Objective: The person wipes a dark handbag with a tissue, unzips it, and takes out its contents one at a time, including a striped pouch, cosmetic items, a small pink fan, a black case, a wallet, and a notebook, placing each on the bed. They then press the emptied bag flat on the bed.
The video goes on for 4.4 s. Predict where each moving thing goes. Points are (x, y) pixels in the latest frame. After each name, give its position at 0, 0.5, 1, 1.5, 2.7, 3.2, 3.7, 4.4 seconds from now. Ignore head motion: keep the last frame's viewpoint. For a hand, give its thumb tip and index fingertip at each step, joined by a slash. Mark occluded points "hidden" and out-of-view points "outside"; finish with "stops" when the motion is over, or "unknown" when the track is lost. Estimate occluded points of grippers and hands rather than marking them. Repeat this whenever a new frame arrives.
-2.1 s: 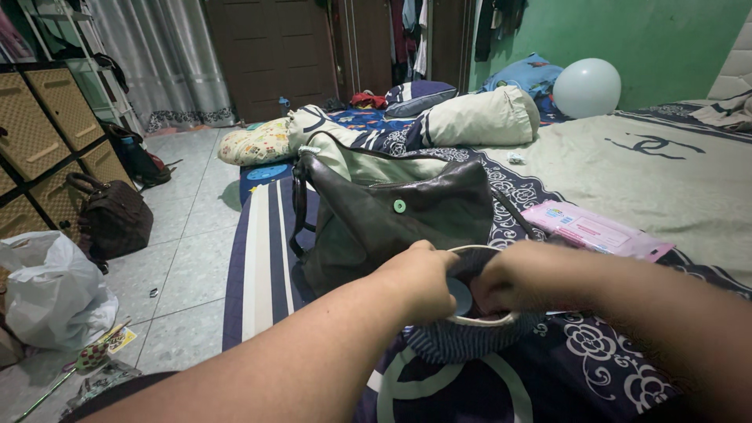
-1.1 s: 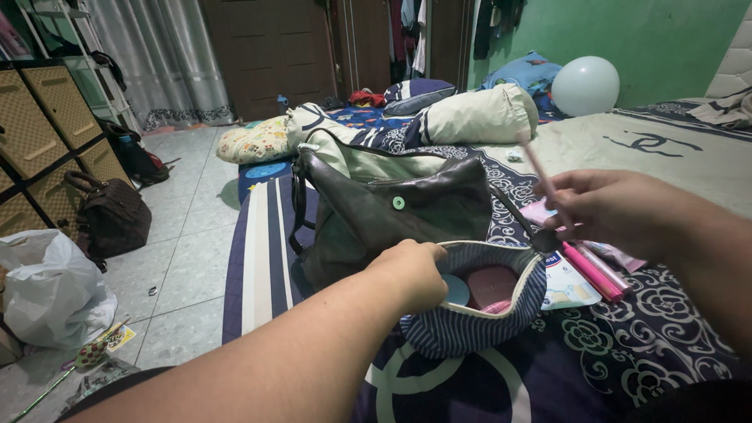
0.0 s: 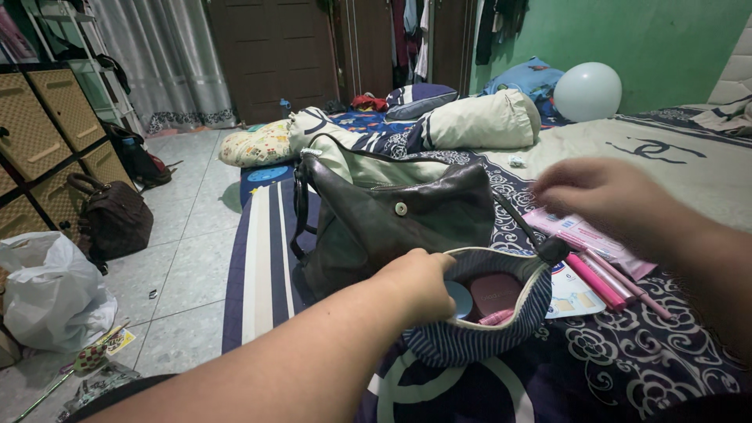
blue striped pouch: (479, 314) (475, 332) (480, 313) (482, 312) (477, 314) (477, 309) (478, 310) (468, 328)
small pink cosmetic tube: (497, 317) (560, 287) (604, 266) (614, 278) hidden hidden hidden hidden
clear pink lip gloss bottle: hidden hidden hidden hidden (505, 248) (605, 260) (617, 277) (617, 277)
left hand: (444, 307)/(450, 260) (452, 317)/(461, 272) (445, 310)/(451, 259) (446, 313)/(451, 259) (439, 270)/(455, 263) (439, 282)/(447, 265) (437, 297)/(444, 261) (440, 305)/(450, 265)
right hand: (547, 205)/(537, 202) (482, 314)/(479, 309) (583, 249)/(585, 252) (571, 216)/(579, 214) (515, 258)/(509, 261) (609, 272)/(616, 285) (545, 202)/(540, 201) (493, 326)/(481, 320)

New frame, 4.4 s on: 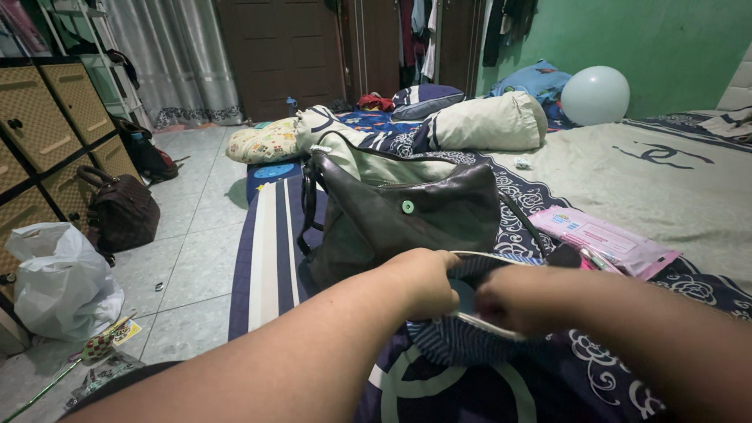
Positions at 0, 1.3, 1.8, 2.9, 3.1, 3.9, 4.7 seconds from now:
blue striped pouch: (472, 327) (484, 309) (475, 328) (486, 314) (483, 314) (477, 327) (485, 311)
small clear plastic packet: hidden hidden hidden (588, 219) (657, 264) (675, 285) (675, 285)
round jar with blue lid: (463, 295) (463, 295) (463, 295) (463, 295) (463, 295) hidden (552, 178)
left hand: (445, 303)/(455, 263) (441, 299)/(451, 261) (452, 325)/(451, 257) (440, 313)/(440, 264) (440, 312)/(438, 266) (464, 337)/(456, 255) (433, 302)/(446, 266)
right hand: (497, 325)/(485, 319) (578, 221)/(580, 220) (460, 332)/(460, 330) (607, 202)/(598, 208) (680, 267)/(680, 277) (482, 296)/(468, 293) (567, 192)/(560, 200)

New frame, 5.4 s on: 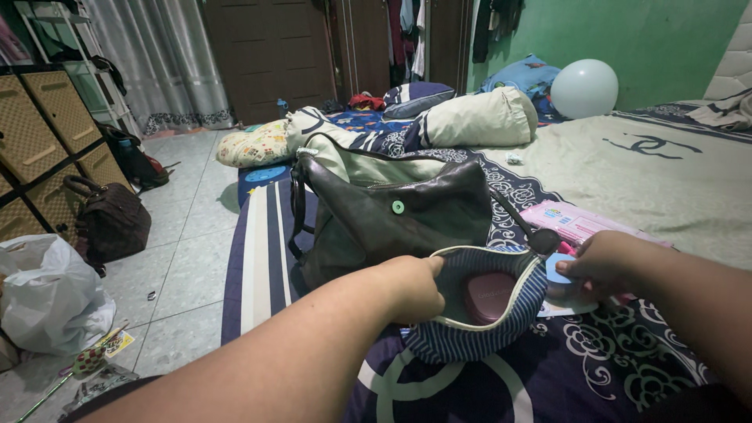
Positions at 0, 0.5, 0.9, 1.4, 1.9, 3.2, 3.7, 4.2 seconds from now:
blue striped pouch: (479, 310) (480, 306) (475, 329) (467, 330) (461, 306) (461, 302) (467, 288) (462, 300)
round jar with blue lid: (564, 276) (544, 278) stops
pink compact case: (490, 296) (490, 296) (484, 300) (475, 305) (595, 219) (579, 263) stops
left hand: (428, 301)/(438, 267) (436, 305)/(431, 276) (474, 308)/(460, 278) (457, 303)/(446, 279) (423, 285)/(423, 264) (410, 294)/(398, 304) (398, 268)/(415, 254) (418, 266)/(426, 231)
right hand: (560, 269)/(587, 287) (535, 182)/(527, 194) (485, 306)/(475, 302) (471, 319)/(463, 295) (596, 191)/(592, 212) (566, 203)/(564, 209) (503, 207)/(511, 200) (427, 253)/(427, 247)

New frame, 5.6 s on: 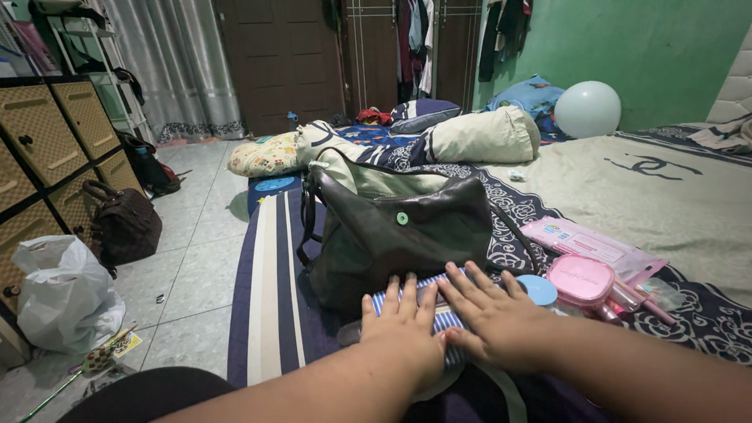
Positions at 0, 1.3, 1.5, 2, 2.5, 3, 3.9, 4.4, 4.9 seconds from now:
blue striped pouch: (432, 320) (448, 342) (449, 349) (452, 378) (466, 367) stops
dark leather handbag: (397, 230) (397, 230) (397, 230) (397, 230) (397, 234) (396, 261) (413, 251) stops
left hand: (445, 335)/(427, 285) (407, 327)/(393, 306) (400, 346)/(385, 315) (420, 329)/(413, 311) (353, 183)/(344, 169) (357, 240)/(355, 236) (376, 218)/(396, 176) (378, 221)/(397, 181) (379, 227)/(390, 182)
right hand: (452, 338)/(448, 283) (464, 321)/(469, 309) (468, 333)/(473, 301) (456, 376)/(449, 304) (428, 218)/(409, 165) (418, 279)/(403, 284) (460, 244)/(451, 236) (463, 258)/(464, 235) (451, 255)/(440, 229)

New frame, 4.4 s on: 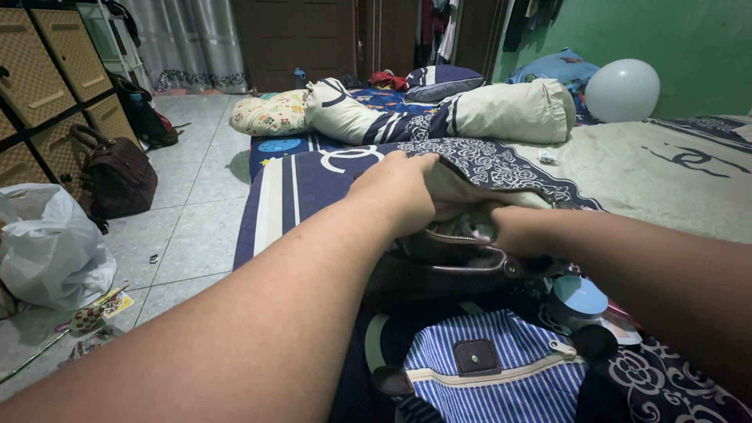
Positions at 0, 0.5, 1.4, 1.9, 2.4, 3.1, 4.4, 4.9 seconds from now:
dark leather handbag: (444, 241) (450, 243) (416, 220) (416, 220) (416, 220) (456, 256) (445, 261) (460, 256)
coiled lilac charger cable: (472, 227) (470, 226) (516, 206) (513, 235) (540, 193) (709, 127) (569, 213) (577, 242)
left hand: (411, 201)/(434, 156) (410, 208)/(425, 156) (512, 190)/(524, 192) (502, 204)/(520, 216) (522, 149)/(529, 158) (458, 329)/(481, 321) (531, 198)/(532, 204) (405, 205)/(415, 196)
right hand: (488, 247)/(490, 222) (484, 246)/(472, 214) (518, 212)/(523, 147) (515, 224)/(495, 197) (538, 179)/(512, 185) (724, 123)/(708, 114) (589, 190)/(560, 193) (561, 228)/(559, 231)

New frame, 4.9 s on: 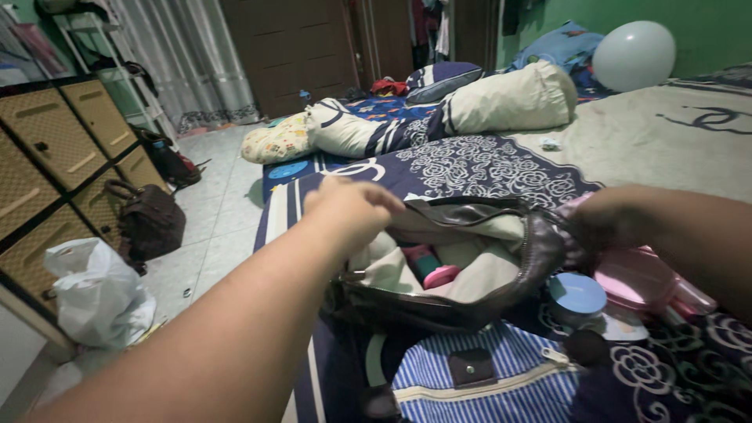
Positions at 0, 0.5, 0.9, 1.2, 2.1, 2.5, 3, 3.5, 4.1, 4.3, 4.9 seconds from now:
dark leather handbag: (441, 264) (427, 264) (414, 251) (412, 256) (385, 264) (385, 264) (385, 264) (411, 259) (409, 260) (413, 259) (396, 267)
coiled lilac charger cable: (578, 229) (557, 250) (557, 250) (557, 250) (557, 250) (557, 250) (557, 250) (557, 250) (557, 250) (557, 250) hidden
small pink and teal fan: (428, 267) (428, 267) (418, 260) (411, 254) (416, 182) (431, 199) (520, 132) (564, 190) (566, 211) (553, 212) (553, 212)
left hand: (382, 220)/(393, 210) (375, 234)/(383, 210) (367, 209)/(383, 185) (362, 210)/(376, 186) (405, 165)/(436, 183) (420, 187)/(451, 198) (436, 187)/(423, 178) (411, 206)/(409, 186) (376, 197)/(388, 178) (364, 223)/(328, 182) (345, 237)/(329, 215)
right hand: (559, 217)/(558, 220) (493, 183)/(476, 182) (474, 198)/(453, 185) (444, 276)/(427, 272) (440, 202)/(436, 195) (447, 193)/(444, 213) (546, 158)/(537, 166) (589, 195)/(586, 213) (595, 192)/(599, 204) (574, 163)/(572, 151) (400, 279)/(419, 267)

